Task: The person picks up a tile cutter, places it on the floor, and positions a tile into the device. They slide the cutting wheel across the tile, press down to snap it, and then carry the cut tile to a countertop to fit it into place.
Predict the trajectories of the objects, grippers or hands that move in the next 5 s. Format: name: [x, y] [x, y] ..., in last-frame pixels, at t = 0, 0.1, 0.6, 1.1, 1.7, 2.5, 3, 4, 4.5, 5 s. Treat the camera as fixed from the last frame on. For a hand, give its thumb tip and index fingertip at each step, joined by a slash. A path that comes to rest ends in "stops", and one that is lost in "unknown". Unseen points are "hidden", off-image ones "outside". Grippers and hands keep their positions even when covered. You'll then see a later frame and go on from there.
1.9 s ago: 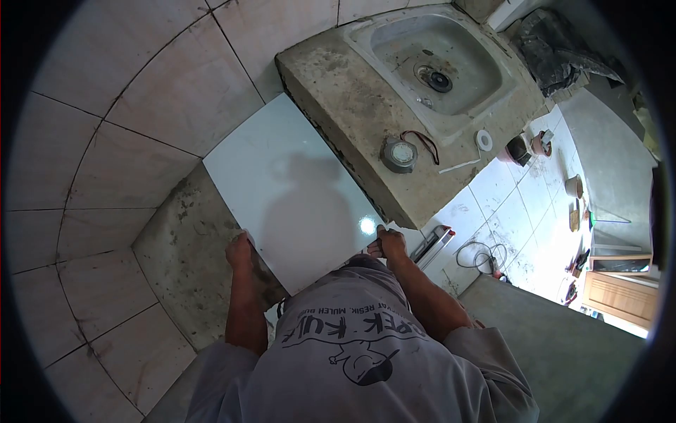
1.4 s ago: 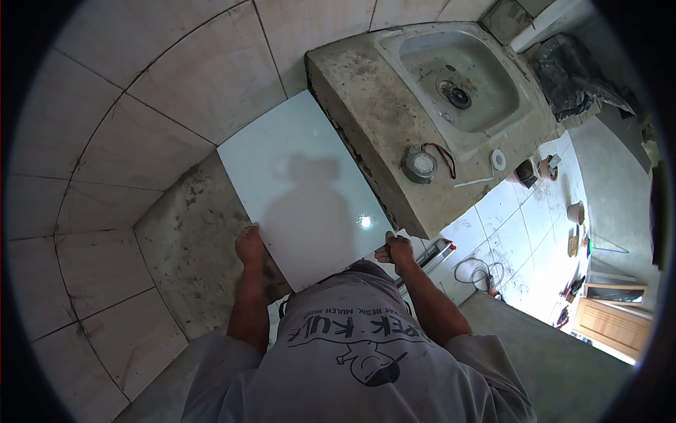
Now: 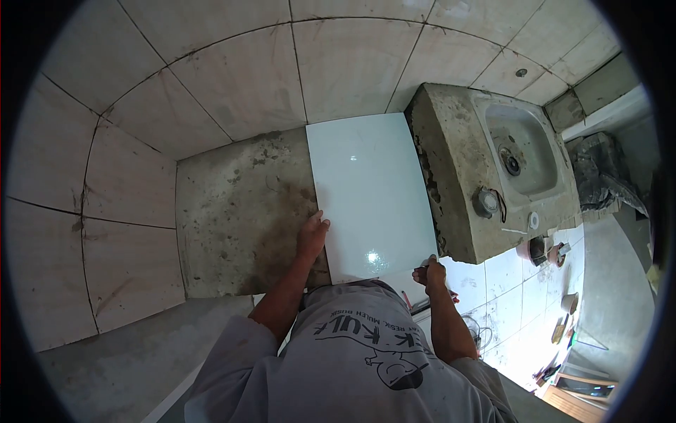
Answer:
left hand: [327, 223]/[321, 214] [326, 223]/[320, 214] [320, 226]/[319, 221] [323, 238]/[328, 238] [375, 292]/[373, 288] [366, 311]/[362, 307] [367, 310]/[363, 313] [368, 312]/[362, 314] [367, 312]/[362, 314] [367, 309]/[362, 306]
right hand: [433, 255]/[422, 265] [432, 256]/[422, 266] [422, 262]/[418, 273] [418, 268]/[415, 279] [430, 320]/[428, 326] [430, 323]/[430, 326] [430, 318]/[430, 322] [424, 323]/[427, 318] [425, 326]/[427, 318] [432, 317]/[432, 322]

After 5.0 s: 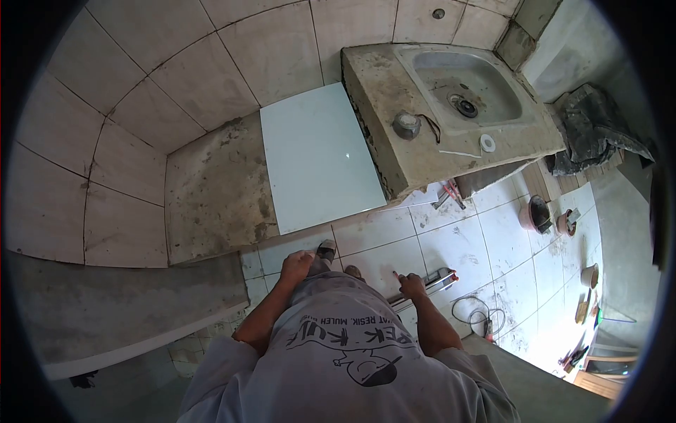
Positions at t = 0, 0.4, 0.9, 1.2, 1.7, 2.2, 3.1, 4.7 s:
left hand: [311, 255]/[311, 257] [302, 252]/[299, 248] [298, 256]/[294, 252] [297, 255]/[297, 254] [297, 258]/[297, 257] [296, 262]/[298, 262] [290, 266]/[292, 267] [244, 206]/[251, 211]
right hand: [400, 275]/[403, 283] [399, 281]/[403, 283] [400, 280]/[406, 285] [400, 279]/[408, 285] [400, 291]/[401, 284] [399, 293]/[402, 286] [391, 277]/[399, 282] [359, 223]/[362, 230]

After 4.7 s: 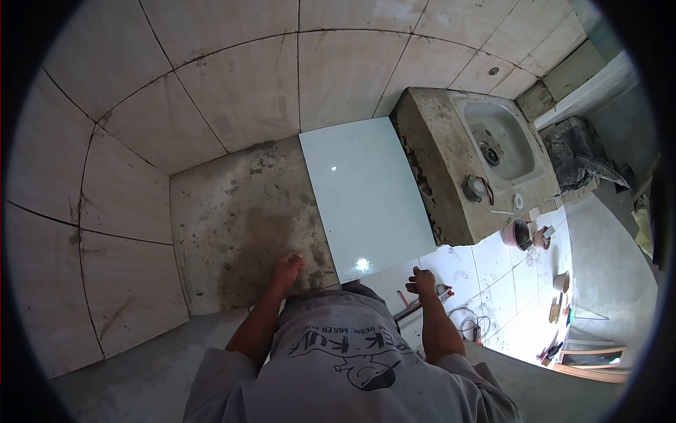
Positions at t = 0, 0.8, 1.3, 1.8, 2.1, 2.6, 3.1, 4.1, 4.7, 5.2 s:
left hand: [299, 255]/[302, 259] [324, 260]/[323, 259] [332, 253]/[331, 255] [330, 251]/[329, 251] [335, 249]/[334, 251] [335, 246]/[334, 249] [336, 245]/[331, 246] [331, 233]/[328, 234] [327, 233]/[327, 235] [327, 237]/[324, 237]
right hand: [414, 268]/[414, 273] [431, 245]/[422, 254] [431, 244]/[424, 255] [430, 244]/[422, 256] [431, 244]/[422, 256] [432, 244]/[420, 257] [433, 244]/[422, 257] [401, 256]/[392, 267] stops

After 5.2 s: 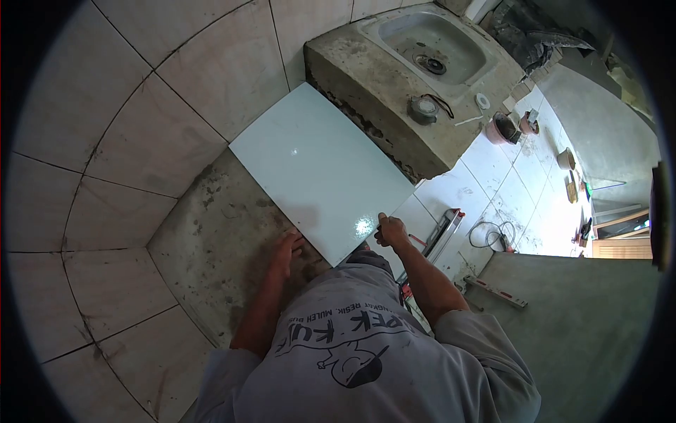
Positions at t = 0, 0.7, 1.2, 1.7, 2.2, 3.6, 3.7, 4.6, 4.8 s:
large white glossy tile: [321, 172] [321, 173] [321, 172] [317, 183] [314, 182] [254, 258] stops
left hand: [294, 232]/[296, 231] [293, 230]/[296, 230] [294, 230]/[296, 232] [284, 227]/[295, 230] [279, 229]/[292, 228] [232, 319]/[245, 316] [230, 318]/[241, 318] [251, 346]/[261, 349] [259, 342]/[272, 343]
right hand: [382, 214]/[380, 229] [381, 215]/[379, 228] [381, 214]/[375, 227] [372, 235]/[365, 251] [392, 187]/[400, 193] [314, 255]/[324, 260] [309, 257]/[320, 261] stops

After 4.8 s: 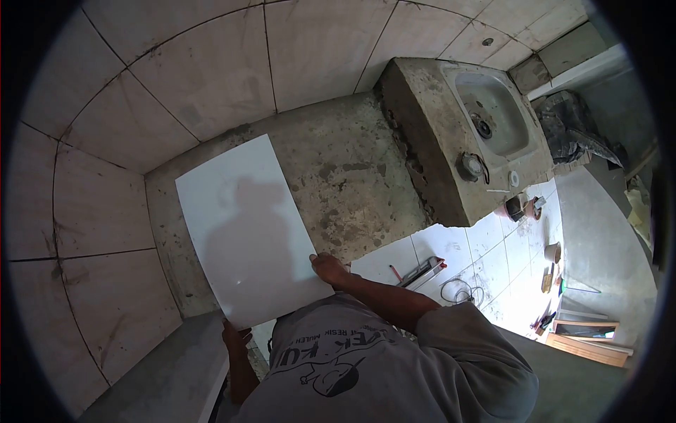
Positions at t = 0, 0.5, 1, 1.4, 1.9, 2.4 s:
large white glossy tile: [248, 231] [249, 229] [251, 230] [240, 223] [236, 218] [236, 218]
left hand: [227, 318]/[238, 322] [218, 312]/[234, 310] [219, 311]/[229, 307] [216, 294]/[215, 299] [384, 197]/[371, 196] [421, 140]/[425, 141]
right hand: [311, 256]/[317, 262] [311, 257]/[319, 254] [328, 264]/[332, 262] [379, 267]/[377, 262] [449, 273]/[446, 278] [453, 258]/[449, 265]

